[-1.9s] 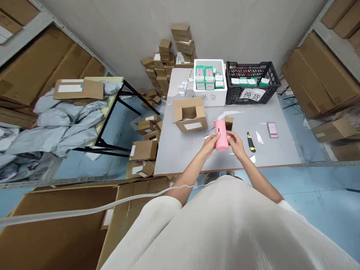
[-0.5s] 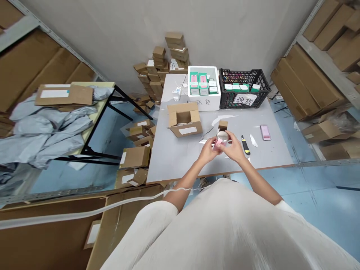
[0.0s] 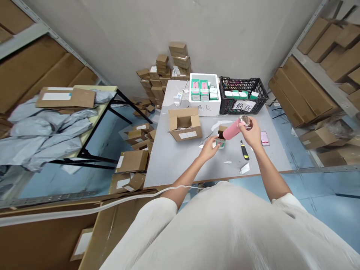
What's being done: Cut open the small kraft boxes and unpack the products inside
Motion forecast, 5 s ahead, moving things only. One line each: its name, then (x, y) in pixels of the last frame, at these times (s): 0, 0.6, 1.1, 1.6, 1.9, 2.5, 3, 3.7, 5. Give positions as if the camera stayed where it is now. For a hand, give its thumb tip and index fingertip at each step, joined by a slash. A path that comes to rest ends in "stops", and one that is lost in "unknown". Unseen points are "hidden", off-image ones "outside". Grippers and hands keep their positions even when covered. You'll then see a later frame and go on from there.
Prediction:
pink bottle: (236, 127) (230, 127) (225, 134) (222, 136) (220, 137) (220, 136) (220, 136) hidden hidden
left hand: (219, 145)/(220, 136) (220, 148)/(224, 141) (222, 146)/(221, 134) (220, 147)/(219, 134) (217, 148)/(217, 135) (216, 143)/(217, 135) (216, 140)/(217, 135) (214, 139)/(215, 136) (215, 143)/(218, 136)
right hand: (239, 125)/(243, 118) (233, 124)/(237, 121) (226, 136)/(228, 127) (222, 140)/(224, 135) (223, 140)/(223, 132) (225, 143)/(223, 135) (222, 141)/(223, 137) (223, 136)/(222, 131) (221, 140)/(221, 134)

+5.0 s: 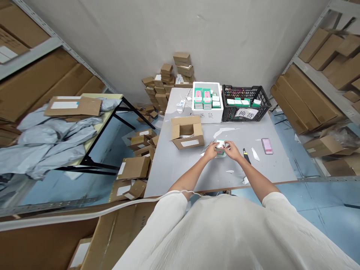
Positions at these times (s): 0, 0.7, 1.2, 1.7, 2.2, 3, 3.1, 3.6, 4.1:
left hand: (218, 151)/(220, 143) (218, 149)/(220, 144) (218, 149)/(220, 144) (219, 147)/(219, 142) (219, 146)/(220, 140) (218, 155)/(217, 149) stops
right hand: (224, 148)/(223, 142) (224, 146)/(223, 143) (224, 148)/(222, 146) (224, 148)/(222, 147) (224, 148)/(222, 147) (223, 151)/(220, 147) (223, 151)/(220, 147) (220, 154)/(219, 149) (220, 157)/(218, 148)

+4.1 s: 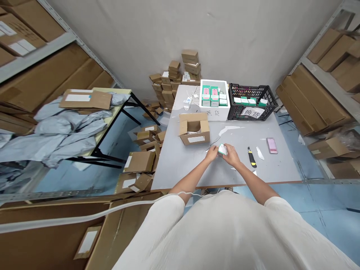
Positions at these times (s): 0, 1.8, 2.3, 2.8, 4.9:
green and white product box: (223, 150) (222, 96) stops
right hand: (224, 154)/(222, 145) (223, 108)/(226, 110) (223, 107)/(225, 107) (219, 123)/(218, 122) (164, 169)/(165, 170)

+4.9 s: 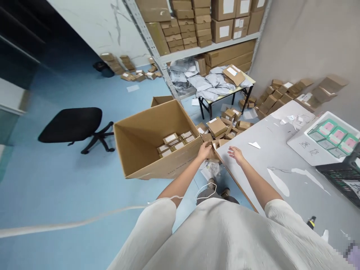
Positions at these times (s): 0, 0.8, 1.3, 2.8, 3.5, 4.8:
sealed kraft box with white label: hidden (176, 150) (176, 150) (176, 150) (178, 153) outside
left hand: (212, 145)/(210, 141) (163, 155)/(163, 151) (156, 158)/(156, 155) (177, 165)/(177, 163) (180, 169)/(180, 167) outside/(189, 266)
right hand: (231, 146)/(229, 147) (183, 145)/(184, 147) (177, 142)/(179, 143) (191, 158)/(189, 153) (192, 158)/(187, 153) outside/(215, 254)

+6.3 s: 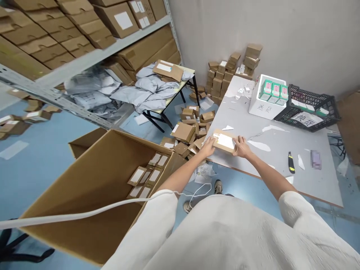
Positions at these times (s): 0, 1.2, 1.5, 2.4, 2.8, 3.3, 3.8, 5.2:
sealed kraft box with white label: (224, 142) (255, 128) stops
sealed kraft box with white label: (198, 168) (198, 168) (198, 168) (198, 168) (184, 178) (184, 177) (170, 179) (187, 147)
left hand: (214, 148)/(215, 139) (147, 189)/(146, 179) (148, 195)/(146, 187) (173, 197)/(173, 192) (180, 198)/(180, 194) (181, 199)/(181, 195) (168, 200)/(168, 195) (175, 154)/(176, 143)
right hand: (233, 154)/(232, 139) (167, 167)/(162, 163) (163, 170)/(158, 167) (190, 178)/(184, 177) (195, 180)/(187, 176) (193, 176)/(186, 174) (183, 178)/(173, 175) (202, 160)/(204, 137)

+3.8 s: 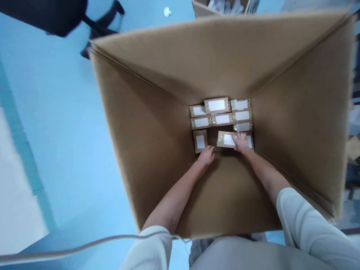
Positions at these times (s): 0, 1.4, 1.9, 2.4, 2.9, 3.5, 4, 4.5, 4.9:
sealed kraft box with white label: (229, 140) outside outside outside outside outside hidden hidden hidden
left hand: (213, 154)/(215, 148) outside unknown
right hand: (234, 149)/(232, 135) outside outside outside outside (277, 205)/(277, 187) (236, 137)/(236, 126) (222, 119)/(223, 106) (217, 115)/(222, 100)

